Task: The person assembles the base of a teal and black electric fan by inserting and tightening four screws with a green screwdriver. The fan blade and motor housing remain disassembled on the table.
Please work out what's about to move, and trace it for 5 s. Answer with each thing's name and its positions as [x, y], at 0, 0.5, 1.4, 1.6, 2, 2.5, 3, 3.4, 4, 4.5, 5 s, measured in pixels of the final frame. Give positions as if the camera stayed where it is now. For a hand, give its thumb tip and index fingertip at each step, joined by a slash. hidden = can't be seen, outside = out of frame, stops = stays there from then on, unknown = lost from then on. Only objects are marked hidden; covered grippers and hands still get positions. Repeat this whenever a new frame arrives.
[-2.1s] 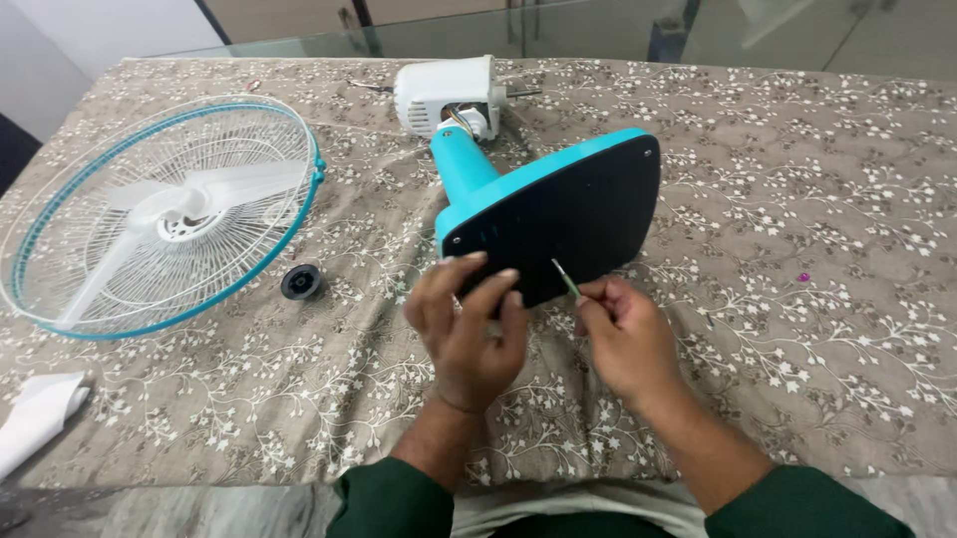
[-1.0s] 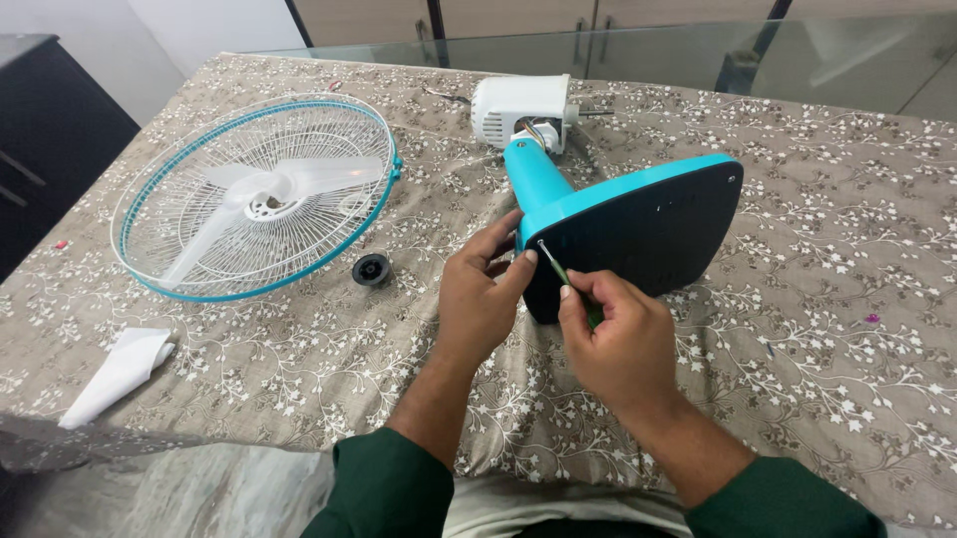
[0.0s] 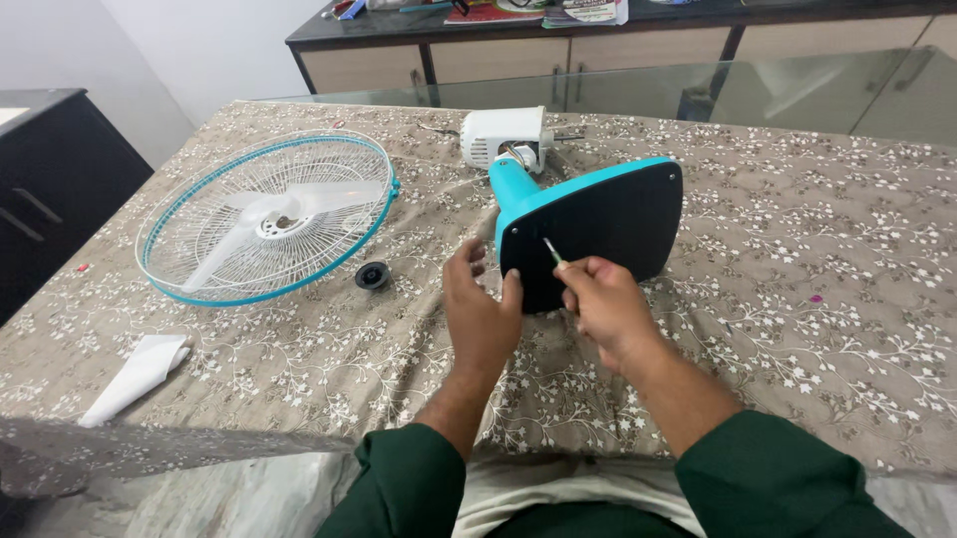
teal and black fan body: [568, 212] [571, 206] [571, 206] [571, 206] [571, 206] [571, 206] [571, 206] [578, 208] [584, 204] [588, 207] [579, 207]
green screwdriver: [562, 265] [787, 312] [799, 323] [800, 323] [801, 323] [801, 323] [801, 323] [801, 323] [801, 323] [801, 323] hidden
left hand: [515, 275]/[480, 242] [647, 349]/[642, 333] [660, 298]/[664, 290] [661, 300]/[660, 294] [660, 297]/[657, 294] [538, 317]/[532, 315] [458, 303]/[452, 283] [521, 296]/[516, 248] [524, 300]/[517, 254] [528, 307]/[518, 261] [533, 311]/[517, 263]
right hand: [562, 266]/[559, 277] [778, 307]/[794, 297] [786, 317]/[802, 302] [746, 298]/[736, 276] [716, 293]/[720, 286] [722, 286]/[731, 277] [539, 316]/[538, 311] [538, 308]/[539, 300] [537, 303]/[549, 301] [539, 304]/[555, 295] [729, 286]/[758, 273]

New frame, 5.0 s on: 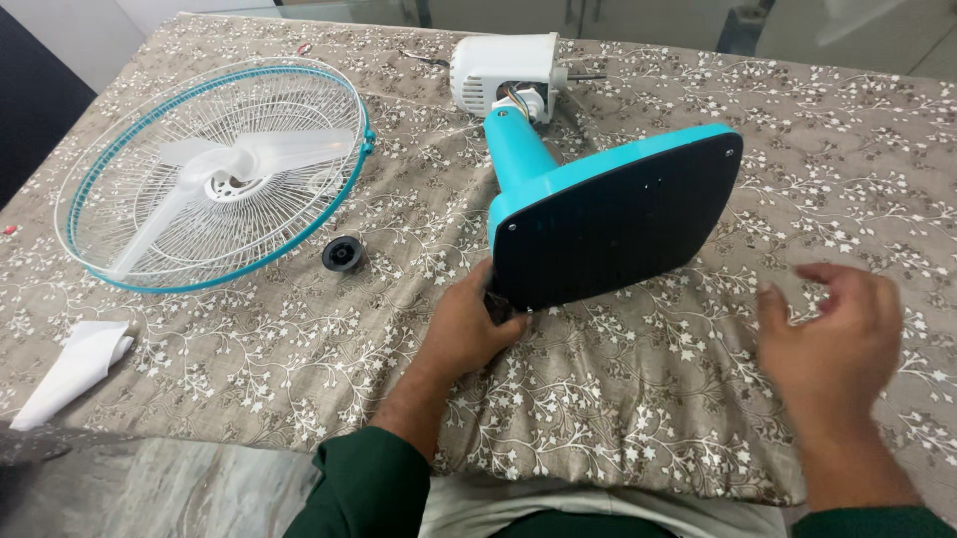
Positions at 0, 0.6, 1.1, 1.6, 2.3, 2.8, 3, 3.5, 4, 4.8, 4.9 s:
right hand: [769, 294]/[810, 281] [616, 349]/[619, 334] [554, 364]/[559, 339] [560, 352]/[556, 343] [553, 353]/[557, 344] [547, 355]/[564, 345] [551, 351]/[564, 344] [559, 339]/[560, 348] [561, 335]/[551, 350] [558, 330]/[547, 345] [545, 340]/[556, 343]

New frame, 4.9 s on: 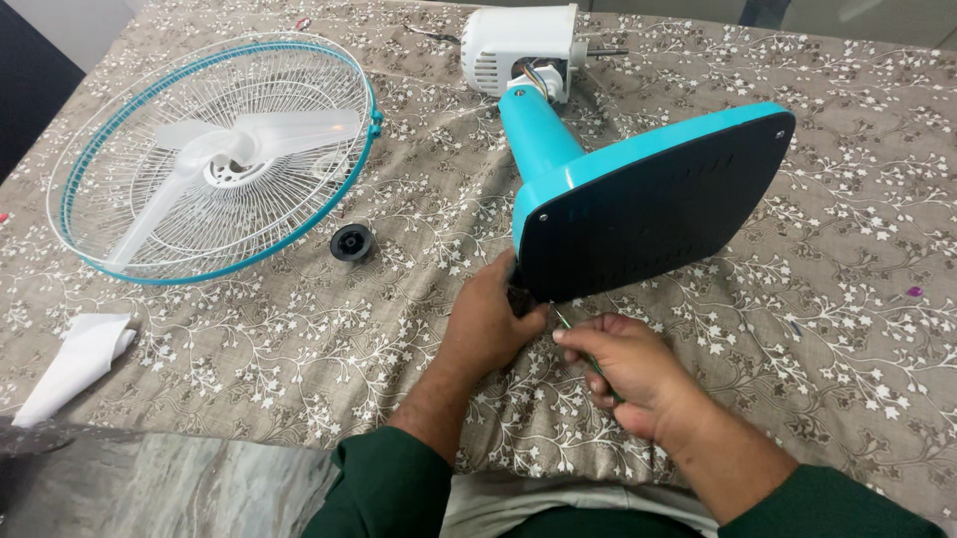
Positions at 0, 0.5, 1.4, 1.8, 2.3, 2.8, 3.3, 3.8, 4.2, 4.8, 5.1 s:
green screwdriver: [583, 350] [588, 351] [602, 340] [598, 340] [588, 332] [592, 336] [600, 346] [599, 339] [601, 340] [599, 340] [583, 335]
right hand: [565, 333]/[576, 337] [575, 326]/[569, 331] [595, 348]/[596, 321] [590, 351]/[589, 323] [591, 353]/[588, 330] [588, 345]/[591, 332] [601, 331]/[589, 334] [598, 351]/[594, 334] [598, 352]/[596, 339] [596, 351]/[595, 334] [586, 349]/[592, 342]

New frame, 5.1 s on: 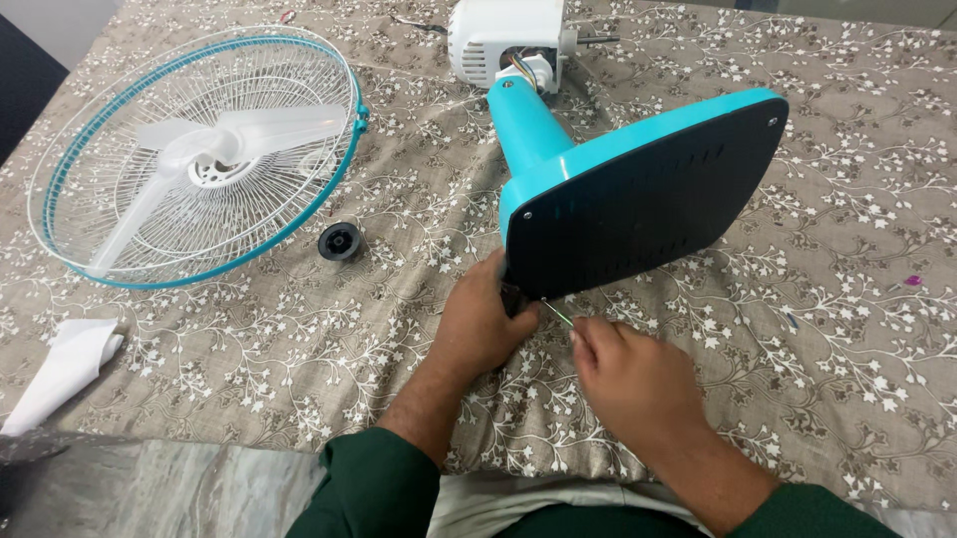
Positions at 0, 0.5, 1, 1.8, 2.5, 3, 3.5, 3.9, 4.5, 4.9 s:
green screwdriver: [576, 329] [590, 341] [595, 336] [576, 332] [581, 335] [591, 337] [593, 339] [575, 331] [589, 348] [597, 337]
right hand: [578, 343]/[585, 335] [592, 327]/[574, 337] [586, 341]/[588, 325] [575, 338]/[576, 329] [583, 341]/[569, 328] [588, 347]/[583, 330] [585, 349]/[587, 329] [574, 335]/[579, 334] [592, 334]/[574, 333] [589, 343]/[591, 323]

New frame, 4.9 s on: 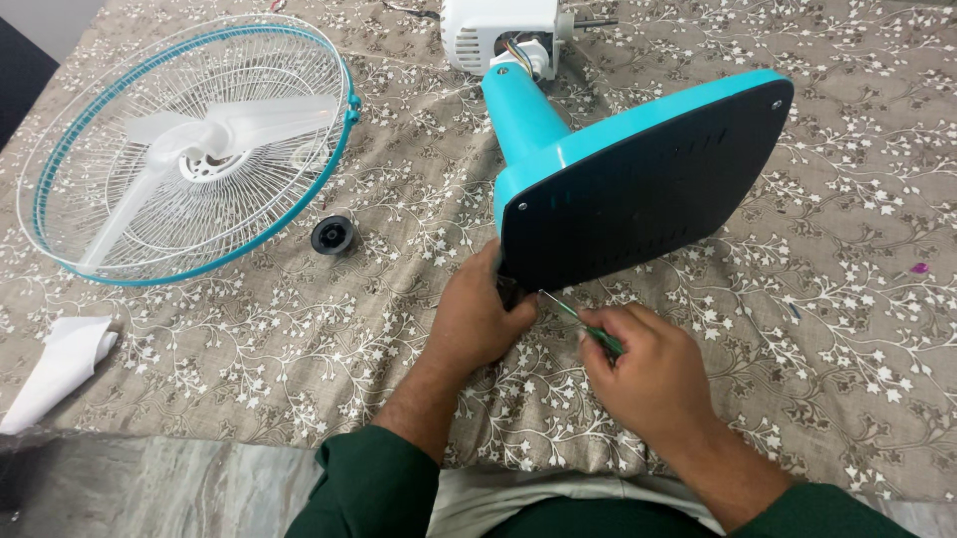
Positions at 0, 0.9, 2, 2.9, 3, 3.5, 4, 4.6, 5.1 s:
green screwdriver: [594, 330] [568, 319] [591, 328] [572, 320] [567, 316] [577, 329] [551, 342] [490, 311] [477, 306]
left hand: [533, 301]/[517, 253] [534, 298]/[518, 251] [530, 300]/[515, 245] [529, 301]/[515, 249] [531, 301]/[513, 250] [533, 298]/[512, 245] [531, 299]/[508, 242] [429, 301]/[416, 281] [429, 298]/[419, 293]
right hand: [585, 336]/[587, 316] [568, 329]/[577, 326] [579, 335]/[581, 315] [568, 331]/[569, 317] [569, 330]/[572, 316] [568, 317]/[552, 318] [540, 329]/[540, 332] [495, 332]/[479, 282] [474, 336]/[472, 318]

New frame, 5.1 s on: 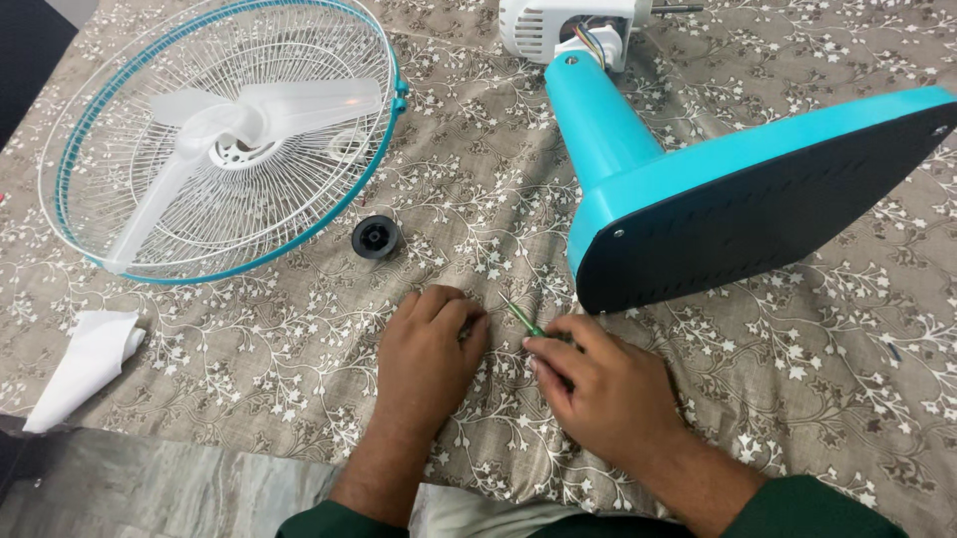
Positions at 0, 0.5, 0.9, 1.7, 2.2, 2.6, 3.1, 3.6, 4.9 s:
teal and black fan body: [709, 161] [709, 161] [709, 161] [638, 180] [645, 181] [657, 182] [656, 182] [651, 180] [648, 177]
green screwdriver: [537, 332] [539, 340] [573, 374] [561, 356] [561, 356] [561, 356] [561, 356] [561, 356] [575, 378]
small silver screw: hidden hidden hidden hidden [775, 300] [773, 295] [769, 293] [761, 287] [764, 283]
left hand: [485, 321]/[475, 315] [527, 363]/[524, 354] [632, 403]/[609, 385] [541, 289]/[526, 259] [554, 293]/[534, 260] [563, 291]/[541, 254] [562, 292]/[541, 262] [565, 289]/[542, 259] [579, 375]/[572, 362]
right hand: [536, 368]/[535, 348] [558, 374]/[559, 350] [656, 403]/[655, 387] [795, 355]/[797, 334] [778, 314]/[782, 301] [775, 312]/[777, 296] [766, 304]/[782, 295] [758, 298]/[766, 279] [764, 385]/[778, 347]

